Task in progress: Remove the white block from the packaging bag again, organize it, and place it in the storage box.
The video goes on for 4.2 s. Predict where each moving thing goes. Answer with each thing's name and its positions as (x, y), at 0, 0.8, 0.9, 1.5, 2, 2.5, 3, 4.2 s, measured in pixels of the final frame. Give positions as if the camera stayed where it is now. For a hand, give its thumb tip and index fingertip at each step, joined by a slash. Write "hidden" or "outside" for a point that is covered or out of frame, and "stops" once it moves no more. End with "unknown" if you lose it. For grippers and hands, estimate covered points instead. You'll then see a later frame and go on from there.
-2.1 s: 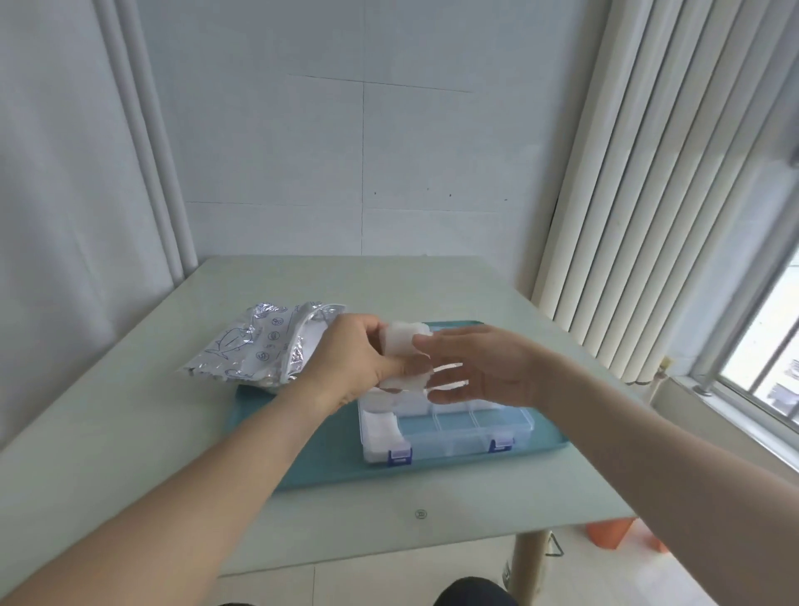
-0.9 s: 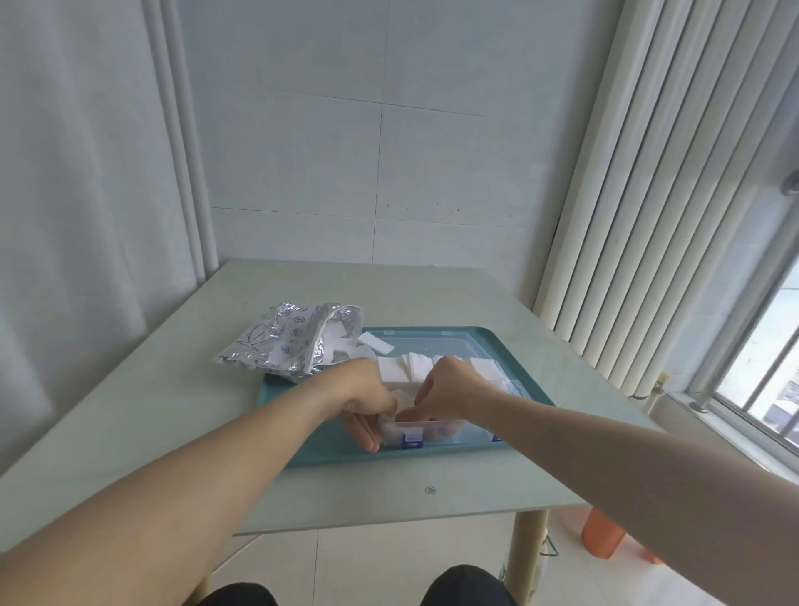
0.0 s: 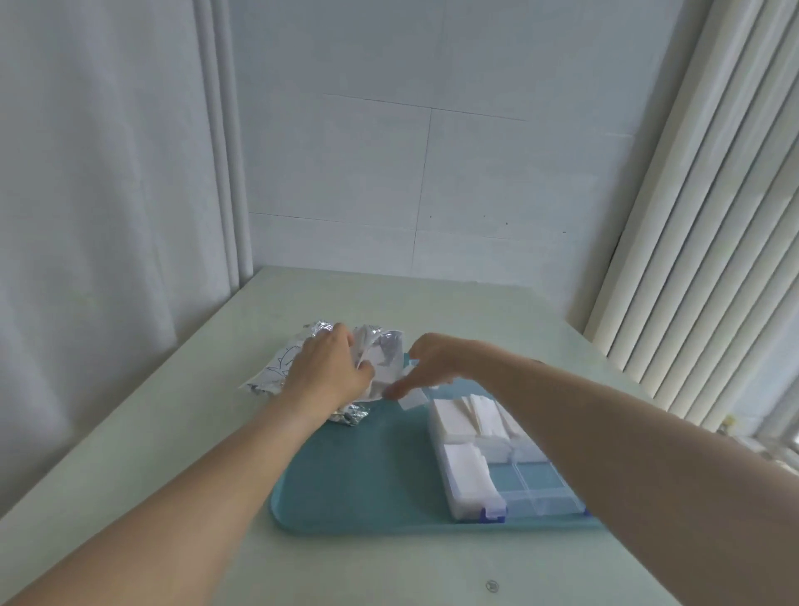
stack of white cotton pads: hidden hidden hidden hidden (372, 354) (374, 357) (431, 345) (460, 332)
left hand: (366, 360)/(350, 344) (349, 344)/(347, 356) (347, 344)/(346, 353) (322, 347)/(321, 344) (325, 332)/(324, 338) (334, 344)/(335, 355) (380, 335)/(355, 328) (476, 322)/(485, 330)
right hand: (385, 393)/(419, 372) (386, 359)/(408, 358) (370, 362)/(397, 362) (351, 385)/(366, 373) (348, 358)/(376, 340) (361, 366)/(382, 362) (418, 345)/(429, 347) (460, 293)/(478, 353)

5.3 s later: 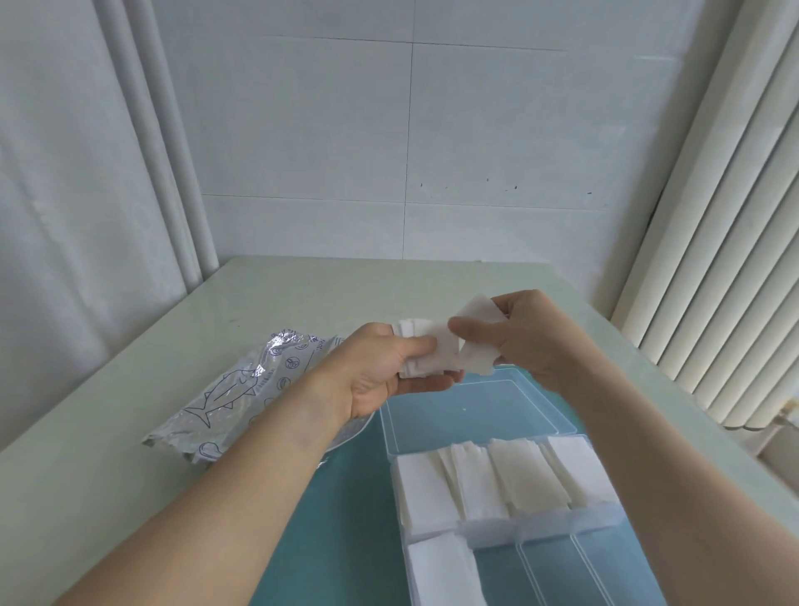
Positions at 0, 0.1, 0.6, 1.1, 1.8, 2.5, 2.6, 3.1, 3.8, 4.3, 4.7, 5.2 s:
stack of white cotton pads: (447, 344) (438, 341) (443, 338) (423, 330) (419, 345) (430, 357) (430, 348) (429, 356) (424, 356) (417, 346) (415, 354) (453, 338)
left hand: (437, 340)/(449, 351) (427, 342)/(436, 345) (448, 328)/(457, 330) (425, 316)/(426, 316) (420, 318)/(429, 324) (440, 339)/(442, 355) (432, 330)/(443, 345) (450, 330)/(470, 358) (466, 325)/(473, 329) (468, 357)/(466, 331) (457, 383)/(448, 373) (432, 326)/(448, 342)
right hand: (447, 328)/(460, 332) (450, 319)/(464, 325) (449, 310)/(456, 314) (437, 339)/(456, 312) (430, 346)/(431, 323) (447, 364)/(463, 349) (457, 355)/(473, 348) (438, 351)/(458, 324) (405, 404)/(408, 338) (407, 395)/(400, 312) (427, 368)/(405, 327) (463, 333)/(458, 313)

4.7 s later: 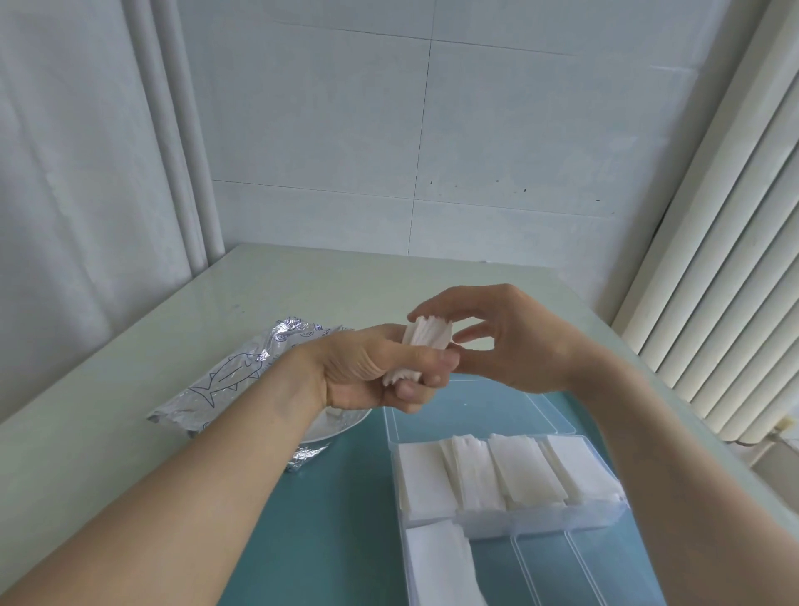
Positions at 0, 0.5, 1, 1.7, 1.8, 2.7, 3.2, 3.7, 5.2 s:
stack of white cotton pads: (422, 345) (459, 332) (457, 311) (456, 321) (453, 319) (430, 338) (430, 335) (429, 343) (445, 544)
left hand: (463, 374)/(453, 366) (439, 320)/(453, 336) (420, 303)/(427, 308) (443, 311)/(458, 321) (450, 308)/(459, 317) (470, 320)/(484, 325) (476, 325)/(493, 340) (472, 331)/(489, 334) (417, 551)/(390, 588)
right hand: (433, 360)/(413, 319) (469, 329)/(465, 309) (474, 312)/(483, 301) (467, 317)/(463, 292) (465, 310)/(458, 286) (407, 387)/(405, 289) (412, 384)/(420, 314) (406, 392)/(398, 314) (440, 531)/(465, 521)

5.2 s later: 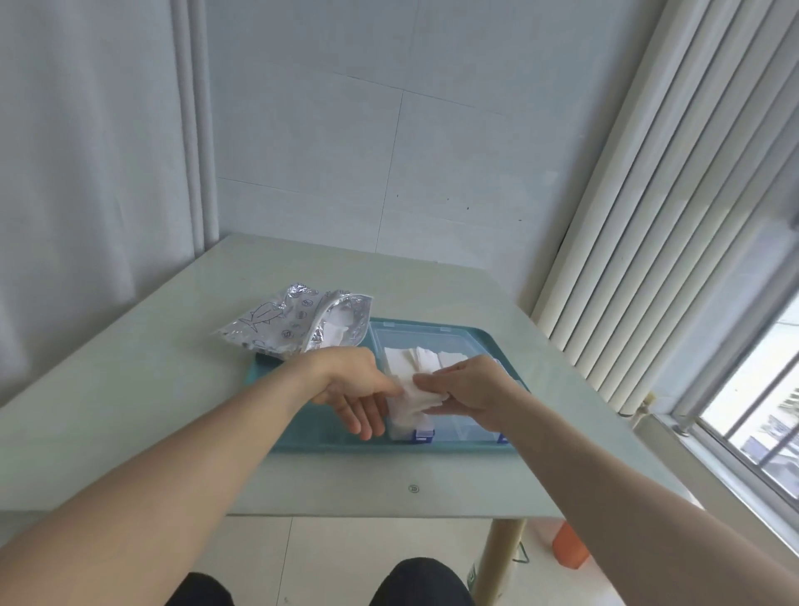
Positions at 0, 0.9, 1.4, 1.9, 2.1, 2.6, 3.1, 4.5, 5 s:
loose bunch of white cotton pads: hidden hidden hidden hidden hidden hidden hidden (325, 323) (342, 298)
left hand: (400, 394)/(383, 418) (395, 385)/(385, 414) (403, 399)/(385, 420) (399, 394)/(383, 417) (397, 369)/(374, 404) (300, 310)/(292, 312) (278, 302)/(281, 310) (273, 293)/(271, 302) (288, 282)/(280, 292)
right hand: (412, 384)/(425, 388) (434, 399)/(434, 404) (426, 414)/(438, 410) (424, 398)/(433, 401) (430, 378)/(446, 389) (355, 310)/(347, 316) (304, 333)/(328, 334) (321, 309)/(327, 312) (358, 295)/(362, 301)

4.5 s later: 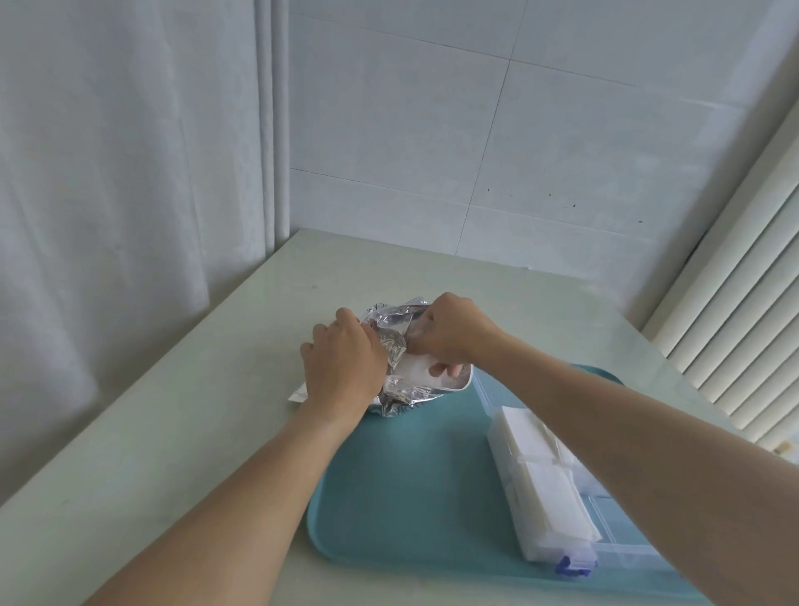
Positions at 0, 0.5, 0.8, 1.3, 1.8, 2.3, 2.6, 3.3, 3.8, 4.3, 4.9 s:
loose bunch of white cotton pads: (418, 362) (442, 333) (461, 361) (521, 335) (572, 343) (562, 338) (561, 339) (580, 352) (574, 344) (571, 332) (567, 329)
left hand: (356, 321)/(352, 330) (376, 309)/(365, 321) (418, 328)/(408, 324) (496, 290)/(480, 283) (543, 321)/(538, 333) (544, 301)/(563, 337) (537, 307)/(548, 331) (555, 323)/(565, 351) (547, 338)/(561, 348) (548, 323)/(567, 334) (528, 294)/(556, 315)
right hand: (414, 344)/(421, 349) (463, 331)/(468, 339) (474, 361)/(481, 368) (524, 333)/(542, 343) (582, 333)/(601, 347) (560, 326)/(579, 334) (554, 329)/(571, 340) (572, 355)/(576, 352) (574, 341)/(575, 345) (569, 333)/(575, 346) (563, 328)/(567, 330)

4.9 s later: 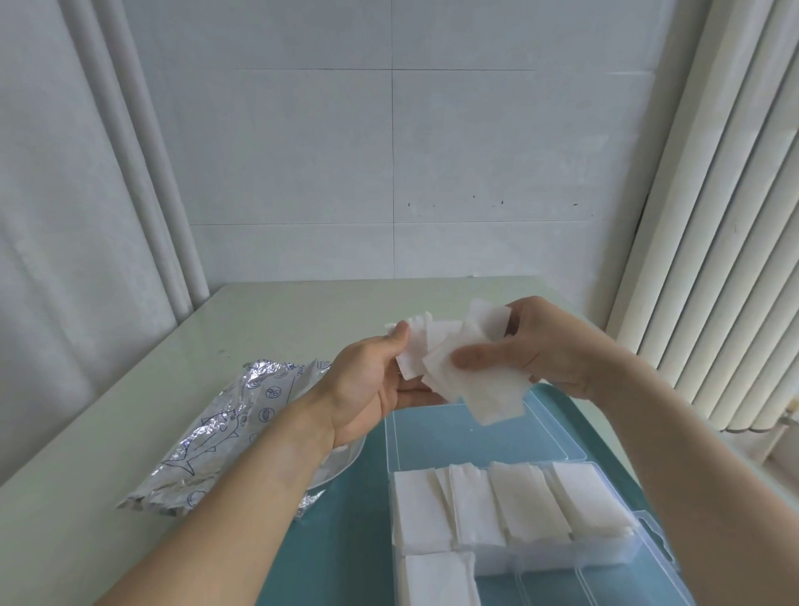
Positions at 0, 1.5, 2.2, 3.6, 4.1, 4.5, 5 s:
loose bunch of white cotton pads: (462, 360) (451, 371) (456, 388) (448, 356) (448, 351) (465, 348) (457, 377)
left hand: (411, 326)/(453, 343) (450, 358)/(464, 384) (457, 376)/(465, 398) (423, 331)/(460, 362) (443, 349)/(467, 357) (434, 336)/(480, 380) (433, 326)/(487, 376)
right hand: (450, 363)/(462, 361) (445, 349)/(460, 358) (456, 427)/(460, 355) (484, 362)/(484, 374) (464, 345)/(459, 354) (470, 331)/(460, 343) (456, 377)/(465, 377)

